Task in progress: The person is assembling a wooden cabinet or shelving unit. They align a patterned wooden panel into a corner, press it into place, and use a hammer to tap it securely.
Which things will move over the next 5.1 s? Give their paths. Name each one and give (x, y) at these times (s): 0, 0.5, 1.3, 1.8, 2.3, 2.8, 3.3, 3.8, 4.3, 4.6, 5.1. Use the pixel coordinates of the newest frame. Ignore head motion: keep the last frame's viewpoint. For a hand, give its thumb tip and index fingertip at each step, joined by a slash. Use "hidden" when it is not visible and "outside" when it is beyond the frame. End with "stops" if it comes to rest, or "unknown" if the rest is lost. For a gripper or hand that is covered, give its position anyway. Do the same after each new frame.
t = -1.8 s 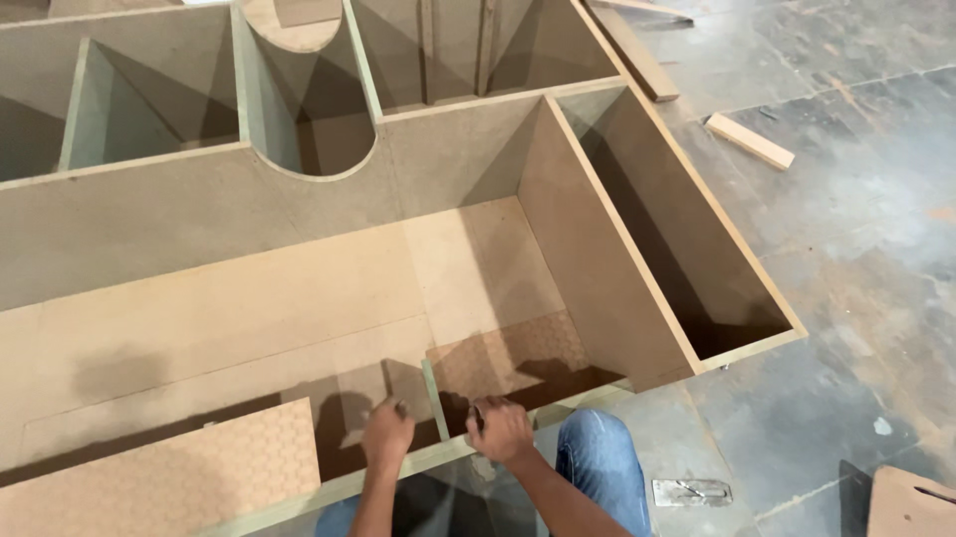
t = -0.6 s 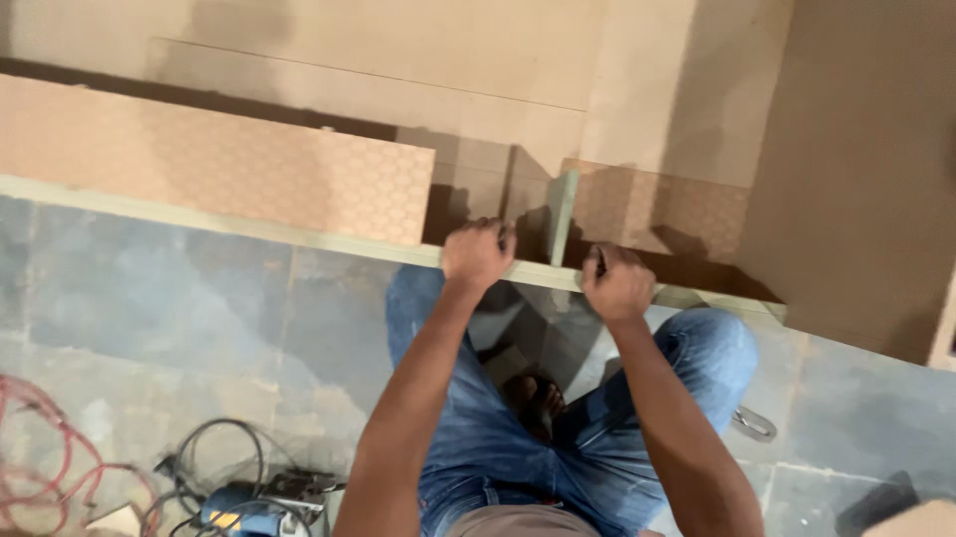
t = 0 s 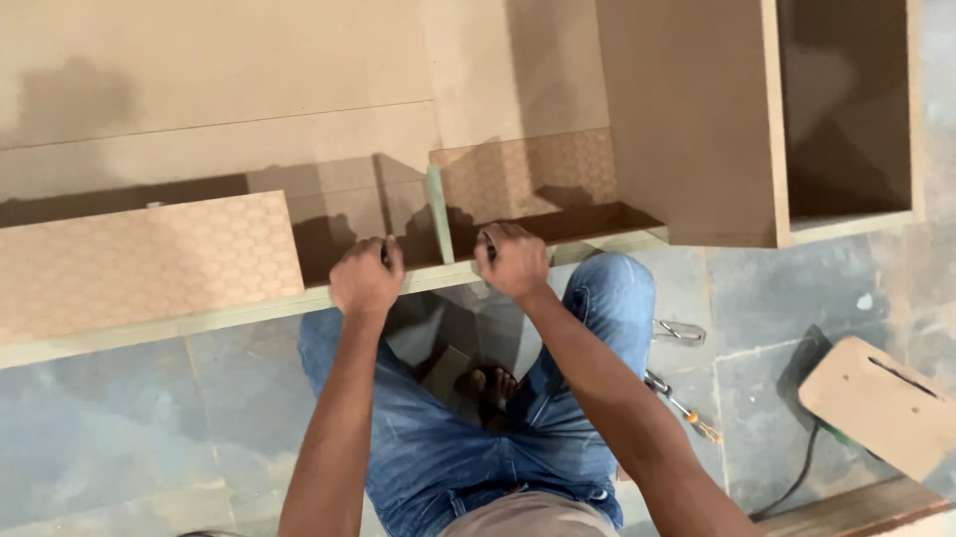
left hand: (392, 238)/(385, 253) (388, 238)/(380, 256) (386, 240)/(381, 250) (385, 240)/(380, 253) (386, 240)/(380, 251) (385, 239)/(380, 253) (387, 241)/(381, 248) (384, 240)/(379, 251) (384, 238)/(378, 250) (383, 241)/(379, 253) (374, 252)/(367, 261)

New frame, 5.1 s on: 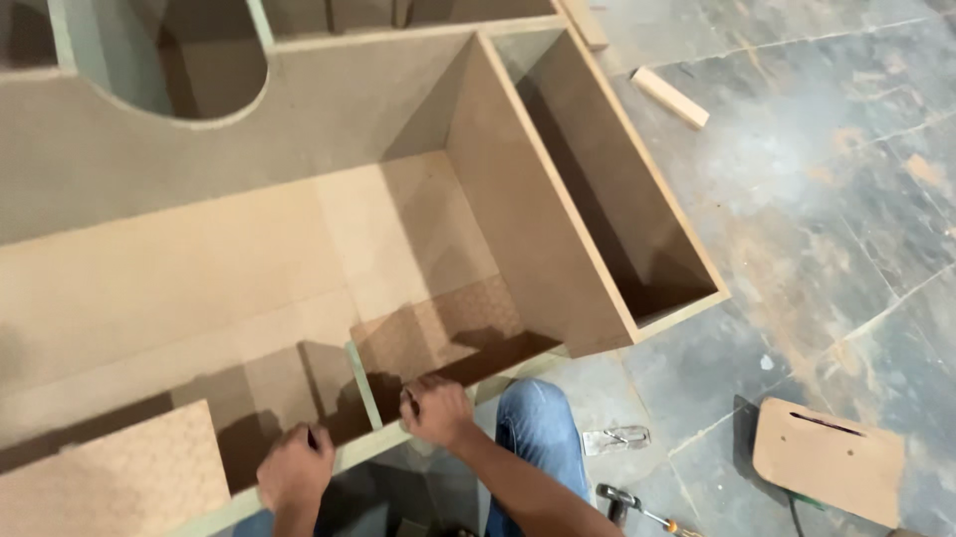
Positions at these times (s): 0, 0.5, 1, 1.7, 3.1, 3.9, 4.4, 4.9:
left hand: (318, 427)/(313, 438) (316, 421)/(312, 434) (317, 423)/(312, 435) (315, 427)/(312, 440) (333, 414)/(331, 424) (327, 415)/(323, 428) stops

